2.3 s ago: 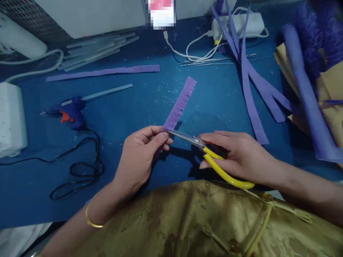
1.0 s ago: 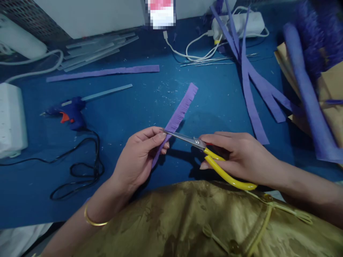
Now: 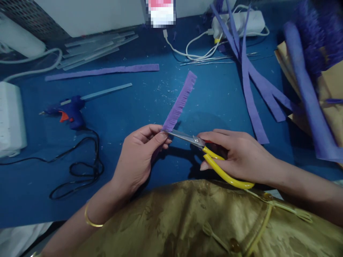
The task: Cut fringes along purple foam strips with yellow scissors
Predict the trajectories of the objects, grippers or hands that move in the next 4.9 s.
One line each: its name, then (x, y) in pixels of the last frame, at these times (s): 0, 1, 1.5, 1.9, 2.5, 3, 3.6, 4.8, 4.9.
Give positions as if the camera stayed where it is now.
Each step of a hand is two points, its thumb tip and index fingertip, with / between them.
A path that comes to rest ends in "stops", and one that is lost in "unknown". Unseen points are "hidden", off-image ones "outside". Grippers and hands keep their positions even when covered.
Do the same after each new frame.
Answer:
left hand: (171, 133)/(169, 132) (173, 135)/(169, 135) (172, 133)/(170, 135) (172, 135)/(169, 138) (172, 133)/(169, 134) (170, 131)/(168, 130) (171, 133)/(167, 132) (172, 133)/(169, 139) (172, 133)/(169, 139)
right hand: (197, 164)/(195, 142) (198, 163)/(195, 144) (199, 162)/(196, 144) (199, 164)/(198, 149) (199, 164)/(196, 143) (198, 165)/(196, 142) (199, 164)/(196, 147) stops

